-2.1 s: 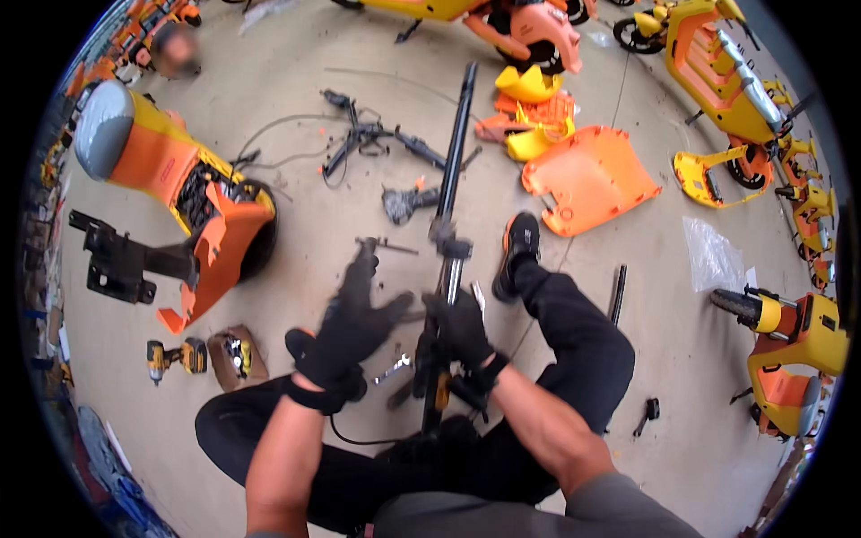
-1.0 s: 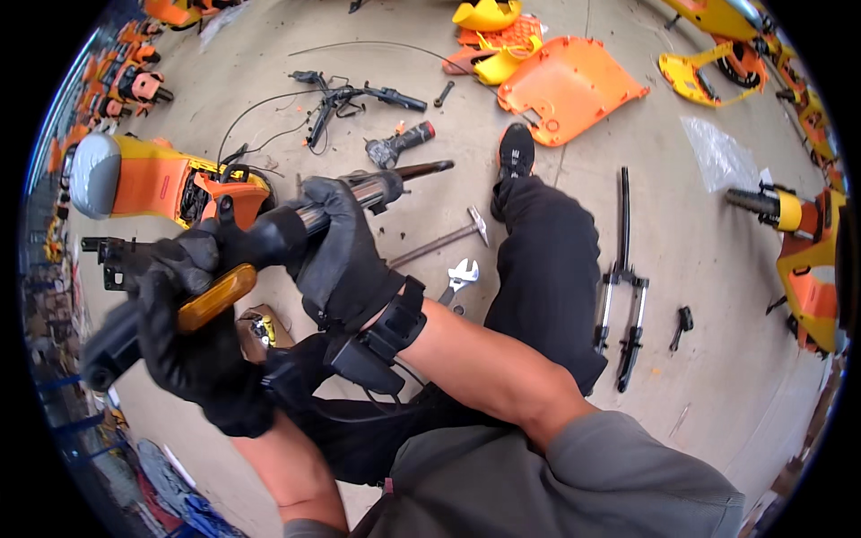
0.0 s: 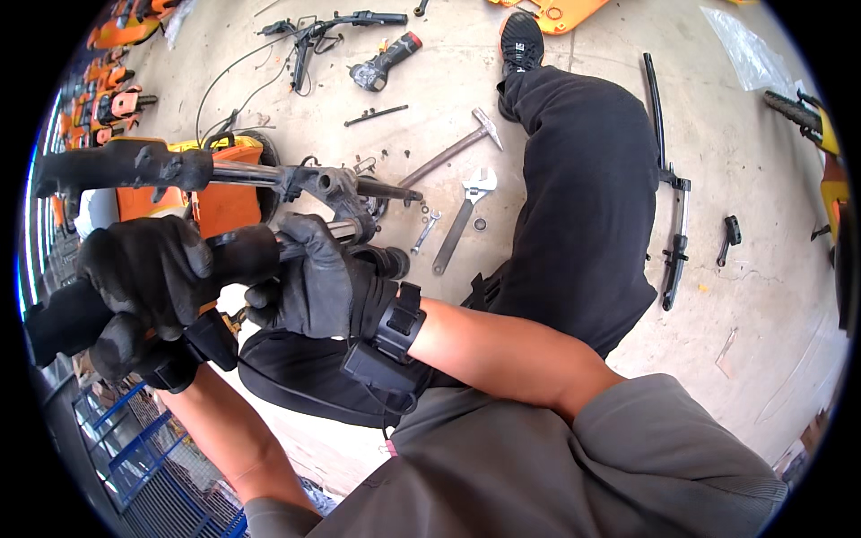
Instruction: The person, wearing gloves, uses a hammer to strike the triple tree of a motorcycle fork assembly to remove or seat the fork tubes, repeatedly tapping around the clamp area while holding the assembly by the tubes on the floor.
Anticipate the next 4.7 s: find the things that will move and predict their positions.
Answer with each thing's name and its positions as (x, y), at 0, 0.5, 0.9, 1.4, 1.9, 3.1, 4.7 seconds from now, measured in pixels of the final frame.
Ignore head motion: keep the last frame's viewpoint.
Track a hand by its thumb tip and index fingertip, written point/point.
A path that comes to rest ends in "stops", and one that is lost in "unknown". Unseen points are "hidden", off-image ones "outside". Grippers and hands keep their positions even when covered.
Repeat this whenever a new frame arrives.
front fork assembly with orange reflectors: (343, 198) (359, 185) (352, 191) (323, 235) (334, 212) (348, 212) (301, 222)
hammer with brown handle: (451, 152) (451, 152) (451, 152) (451, 152) (451, 152) (426, 136) (302, 263)
left hand: (127, 349)/(123, 303) (195, 329)/(177, 294) (230, 242)/(200, 220) (215, 243)/(205, 219) (240, 331)/(216, 304) (237, 371)/(220, 338) (229, 321)/(212, 296)
right hand: (286, 207)/(247, 248) (308, 209)/(269, 236) (313, 213)/(278, 256) (449, 238)/(452, 231) (457, 187)/(462, 188) (470, 141)/(479, 156) (375, 207)/(376, 238)

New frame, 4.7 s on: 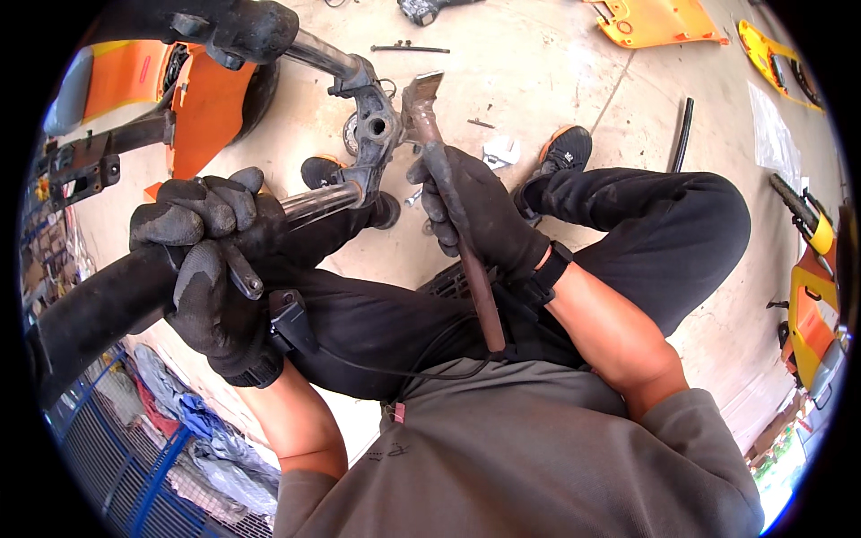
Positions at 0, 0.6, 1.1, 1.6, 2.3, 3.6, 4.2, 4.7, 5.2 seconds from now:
front fork assembly with orange reflectors: (374, 132) (367, 135) (366, 130) (357, 136) (359, 137) (365, 137) (369, 128) (365, 134) (372, 125)
left hand: (214, 268)/(189, 221) (207, 273)/(187, 230) (202, 258)/(179, 224) (207, 267)/(181, 229) (203, 277)/(183, 236) (204, 254)/(196, 200) (208, 241)/(202, 180) (212, 233)/(196, 192) (228, 256)/(195, 211)

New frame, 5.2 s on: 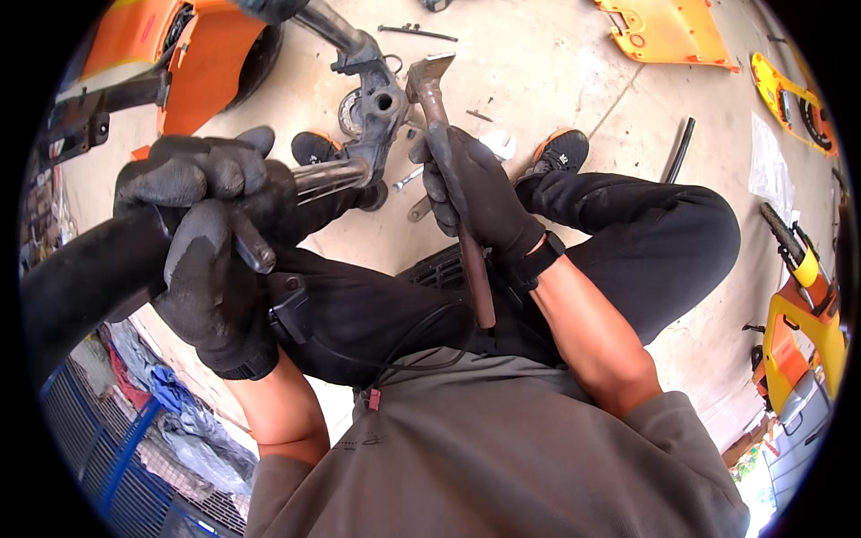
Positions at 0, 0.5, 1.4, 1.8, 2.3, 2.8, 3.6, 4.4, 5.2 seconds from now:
left hand: (212, 234)/(181, 182) (178, 267)/(163, 225) (186, 245)/(164, 192) (205, 255)/(181, 200) (196, 216)/(177, 162) (198, 206)/(190, 159) (206, 204)/(193, 155) (207, 199)/(202, 147) (236, 191)/(205, 159)

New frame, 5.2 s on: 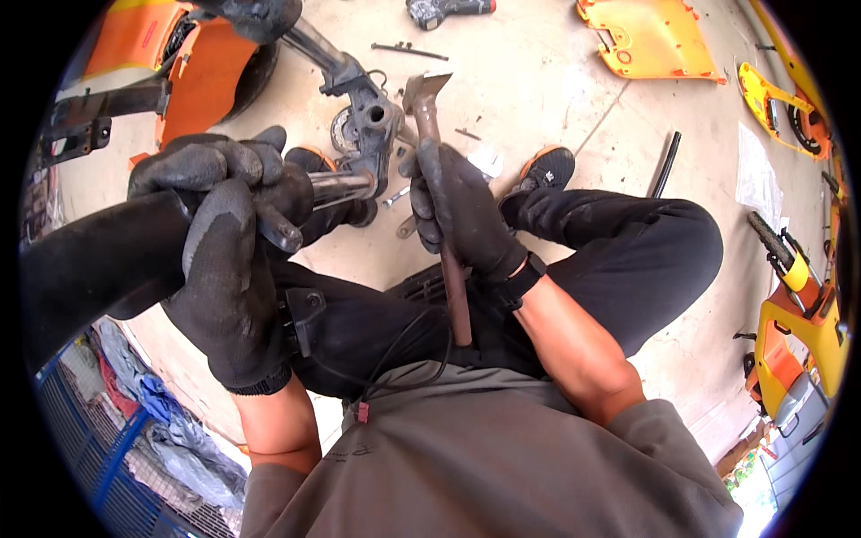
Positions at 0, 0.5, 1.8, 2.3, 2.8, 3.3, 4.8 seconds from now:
front fork assembly with orange reflectors: (374, 120) (358, 133) (404, 104) (429, 120) (414, 105) (371, 92) (374, 91)
hammer with brown handle: (441, 196) (484, 155) (477, 73) (471, 86) (449, 188) (412, 170) (422, 159)
left hand: (235, 195)/(207, 163) (308, 171)/(295, 86) (395, 159)/(394, 143) (387, 148)/(382, 147) (340, 154)/(337, 182) (288, 131)/(300, 168) (319, 157)/(313, 177)
right hand: (430, 139)/(408, 175) (434, 152)/(448, 111) (416, 17)/(439, 3) (450, 23)/(455, 15) (449, 163)/(427, 170) (415, 151)/(391, 151) (427, 133)/(396, 157)

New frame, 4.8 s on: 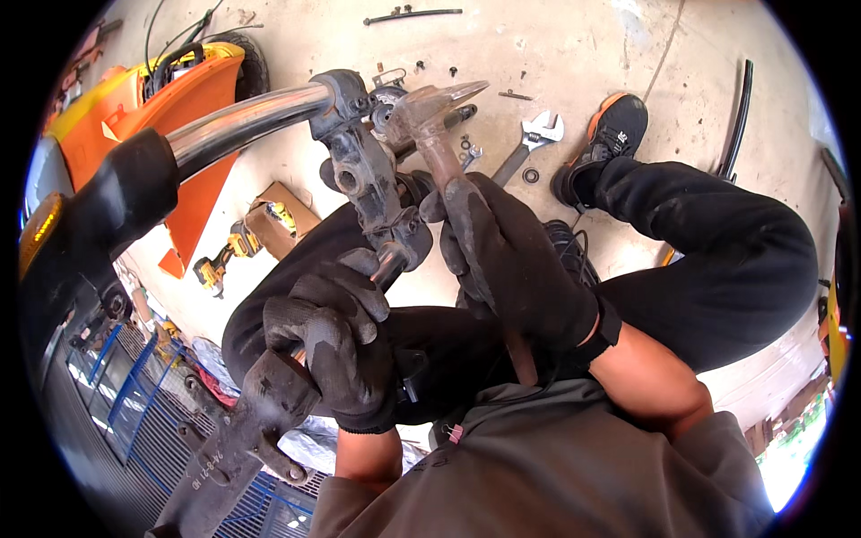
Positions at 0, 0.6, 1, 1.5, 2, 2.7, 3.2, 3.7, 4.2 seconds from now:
front fork assembly with orange reflectors: (363, 172) (363, 163) (364, 163) (364, 170) (361, 166) (371, 165) (367, 159) (366, 175) (303, 137)
hammer with brown handle: (464, 218) (462, 220) (462, 224) (464, 231) (461, 231) (470, 222) (468, 227) (500, 207) (596, 382)
left hand: (329, 323)/(336, 332) (313, 316)/(342, 331) (318, 317)/(332, 322) (315, 322)/(337, 337) (303, 309)/(331, 326) (324, 331)/(339, 343) (323, 317)/(328, 325) (310, 292)/(334, 309) (506, 138)/(509, 111)
right hand: (461, 184)/(431, 217) (453, 210)/(437, 225) (451, 199)/(434, 227) (452, 218)/(445, 241) (450, 211)/(440, 237) (460, 204)/(444, 229) (461, 194)/(433, 228) (467, 206)/(471, 174) (379, 412)/(434, 230)

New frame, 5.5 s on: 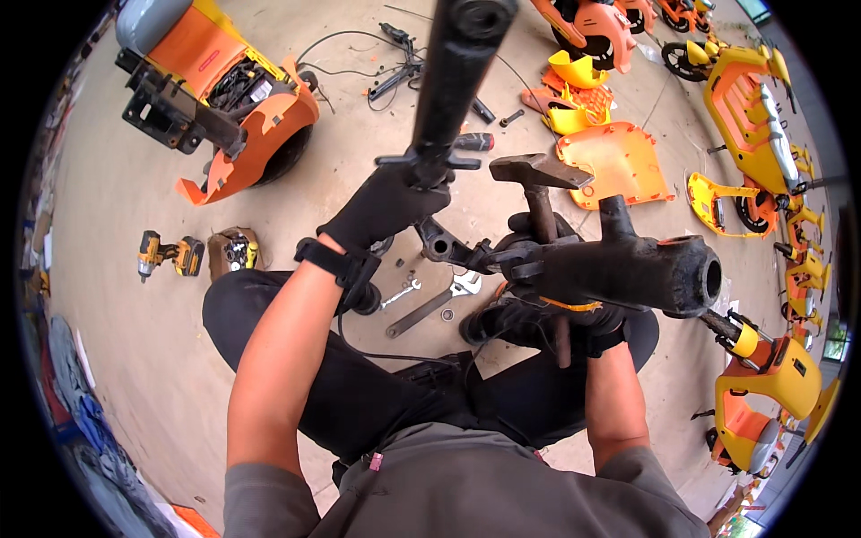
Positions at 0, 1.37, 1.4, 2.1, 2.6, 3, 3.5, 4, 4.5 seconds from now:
front fork assembly with orange reflectors: (451, 247) (436, 212) (436, 212) (430, 204) (433, 217) (440, 221) stops
hammer with brown handle: (546, 235) (446, 276) (445, 276) (451, 272) (468, 272) (465, 278) (472, 275) (471, 284) (473, 277)
left hand: (445, 204)/(445, 184) (407, 234)/(413, 213) (410, 237)/(416, 214) (413, 237)/(414, 226) (406, 250)/(410, 254) (413, 255)/(420, 253) (419, 258)/(421, 261) (411, 261)/(414, 254) (407, 259)/(410, 259)
right hand: (520, 268)/(524, 219) (448, 249)/(433, 259) (447, 249)/(433, 259) (450, 245)/(435, 257) (468, 254)/(449, 261) (469, 255)/(449, 266) (471, 254)/(455, 263) (470, 257)/(451, 273) (475, 253)/(456, 268)

